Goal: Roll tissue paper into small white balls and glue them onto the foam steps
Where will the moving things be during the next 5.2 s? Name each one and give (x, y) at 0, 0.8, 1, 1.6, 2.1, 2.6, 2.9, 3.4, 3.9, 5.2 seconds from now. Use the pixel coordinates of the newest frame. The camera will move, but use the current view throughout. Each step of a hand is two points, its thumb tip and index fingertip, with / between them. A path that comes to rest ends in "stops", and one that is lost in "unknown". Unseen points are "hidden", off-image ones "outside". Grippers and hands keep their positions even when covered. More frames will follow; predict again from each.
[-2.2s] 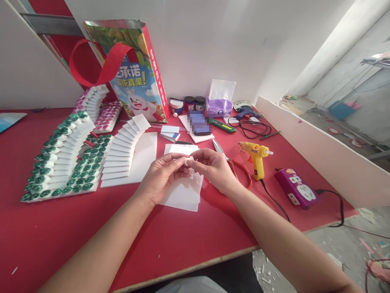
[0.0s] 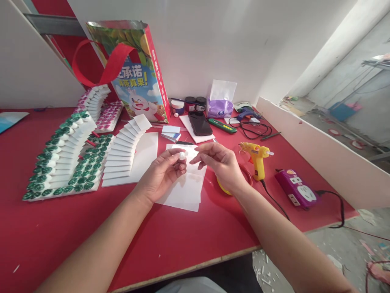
small white tissue ball: (182, 156) (185, 158) (184, 158) (176, 151) (172, 148) (169, 150) (165, 150) (170, 150) (178, 151) (169, 146)
white tissue sheets: (186, 187) (186, 187) (186, 187) (186, 187) (175, 191) (173, 208) stops
smartphone with light rim: (185, 143) (185, 143) (185, 143) (185, 143) (185, 143) (182, 151) stops
left hand: (183, 154)/(183, 151) (185, 156)/(187, 154) (184, 156)/(185, 152) (176, 151)/(175, 146) (174, 150)/(172, 145) (173, 150)/(172, 147) (168, 151)/(168, 148) (174, 151)/(172, 147) (181, 154)/(180, 147) (171, 151)/(168, 141)
right hand: (199, 153)/(198, 153) (202, 149)/(217, 160) (212, 142)/(223, 149) (205, 150)/(207, 145) (192, 165)/(190, 146) (185, 164)/(187, 141) (199, 151)/(199, 144) (198, 147)/(196, 146) (212, 166)/(230, 178) (251, 166)/(258, 170)

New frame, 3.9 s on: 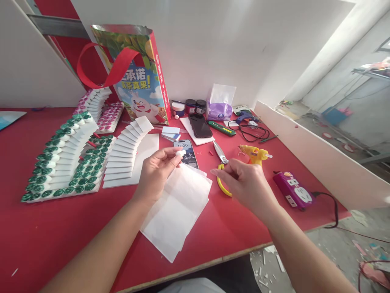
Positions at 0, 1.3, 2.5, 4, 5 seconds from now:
small white tissue ball: (180, 153) (172, 147) (178, 151) (172, 149) (172, 148)
scissors with yellow and red handles: (224, 163) (224, 163) (224, 163) (238, 162) (229, 152)
left hand: (184, 156)/(182, 149) (174, 152)/(171, 143) (179, 151)/(179, 148) (174, 149)/(174, 146) (173, 150)/(172, 146)
right hand: (214, 168)/(231, 180) (250, 168)/(257, 172) (237, 151)/(239, 163) (231, 181)/(240, 176) (213, 160)/(223, 148)

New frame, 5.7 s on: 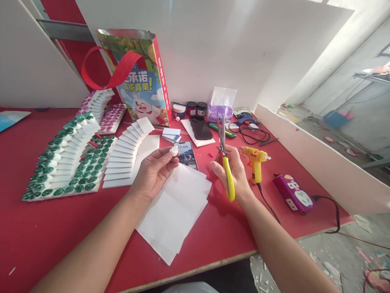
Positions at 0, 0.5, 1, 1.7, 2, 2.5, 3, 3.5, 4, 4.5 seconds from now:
scissors with yellow and red handles: (224, 156) (205, 168) (202, 170) (202, 170) (202, 171) (202, 171) (202, 171) (202, 172) (210, 180) (218, 190)
left hand: (175, 153)/(174, 149) (178, 154)/(175, 150) (186, 162)/(184, 157) (185, 162)/(183, 155) (186, 161)/(184, 158) (185, 160)/(184, 159) (185, 159)/(184, 158) (185, 160)/(184, 158) (193, 165)/(192, 163) (204, 174)/(201, 171)
right hand: (210, 163)/(219, 152) (192, 193)/(201, 158) (189, 197)/(198, 160) (189, 201)/(197, 164) (188, 200)/(196, 164) (189, 194)/(197, 165) (189, 190)/(197, 165) (191, 184)/(198, 165) (197, 190)/(206, 176) (205, 197)/(212, 189)

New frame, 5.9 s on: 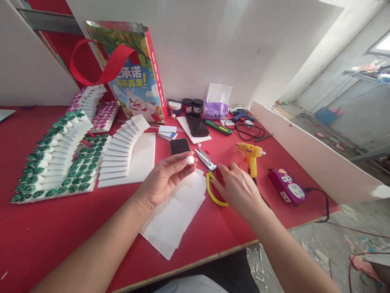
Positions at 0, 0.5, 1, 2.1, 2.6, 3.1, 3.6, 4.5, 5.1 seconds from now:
small white tissue ball: (190, 160) (191, 162) (187, 159) (180, 154) (181, 155) (181, 155) (182, 155) (180, 153) (178, 153)
yellow hot glue gun: (250, 155) (250, 155) (255, 155) (216, 157) (214, 157) (215, 156) (215, 156) (215, 156) (226, 151)
left hand: (188, 160)/(190, 154) (190, 163)/(189, 156) (189, 160)/(189, 156) (182, 154)/(179, 152) (182, 155)/(179, 153) (182, 154)/(181, 152) (182, 154)/(181, 152) (181, 154)/(180, 148) (178, 153)/(178, 149)
right hand: (215, 176)/(219, 174) (243, 167)/(254, 172) (245, 161)/(248, 166) (212, 166)/(210, 175) (211, 165)/(209, 175) (212, 162)/(213, 177) (211, 162)/(217, 177) (210, 162)/(216, 178) (222, 155)/(215, 165)

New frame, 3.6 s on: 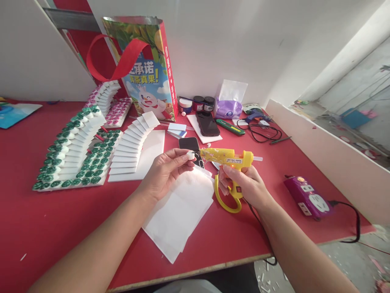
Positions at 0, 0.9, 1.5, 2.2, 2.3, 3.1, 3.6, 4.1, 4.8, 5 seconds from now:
small white tissue ball: (191, 155) (189, 153) (187, 153) (187, 157) (187, 157) (194, 163) (190, 161) (192, 161) (197, 168) (196, 166)
yellow hot glue gun: (229, 160) (229, 160) (241, 154) (240, 155) (240, 155) (239, 152) (231, 147) (234, 147) (225, 157) (222, 157)
left hand: (191, 154)/(190, 152) (190, 154)/(189, 148) (187, 153)/(188, 149) (188, 156)/(188, 154) (188, 156)/(188, 154) (194, 163)/(193, 159) (192, 162)/(190, 157) (192, 162)/(194, 153) (197, 166)/(199, 156) (196, 163)/(196, 154)
right hand: (223, 165)/(228, 182) (222, 165)/(227, 183) (235, 158)/(226, 169) (234, 159)/(226, 170) (234, 158)/(226, 169) (230, 153)/(222, 163) (223, 148)/(215, 158) (223, 150)/(215, 160) (214, 166)/(209, 173) (212, 166)/(206, 171)

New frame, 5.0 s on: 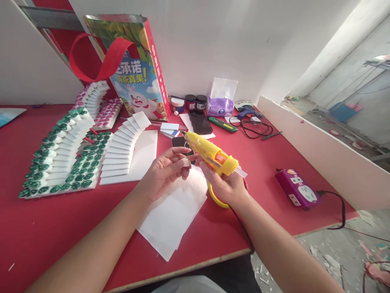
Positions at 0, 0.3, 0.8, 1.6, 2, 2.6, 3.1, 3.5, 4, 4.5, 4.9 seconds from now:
small white tissue ball: (187, 164) (186, 162) (185, 162) (183, 159) (182, 156) (183, 156) (184, 157) (183, 155) (184, 154) (171, 144) (162, 139)
yellow hot glue gun: (210, 153) (205, 159) (217, 148) (239, 140) (226, 163) (223, 165) (223, 164) (223, 163) (222, 165) (248, 153) (257, 154)
left hand: (187, 161)/(187, 152) (188, 158)/(187, 151) (185, 162)/(194, 150) (184, 160)/(189, 147) (183, 158)/(182, 152) (184, 158)/(182, 152) (185, 159)/(183, 153) (184, 158)/(181, 152) (185, 156)/(181, 151) (171, 147)/(166, 142) (165, 143)/(158, 137)
right hand: (202, 163)/(197, 167) (196, 169)/(195, 167) (207, 154)/(201, 160) (227, 145)/(221, 159) (222, 167)/(220, 184) (217, 169)/(223, 190) (216, 169)/(223, 190) (215, 169)/(222, 190) (214, 169)/(222, 189) (238, 156)/(235, 165) (247, 153)/(257, 170)

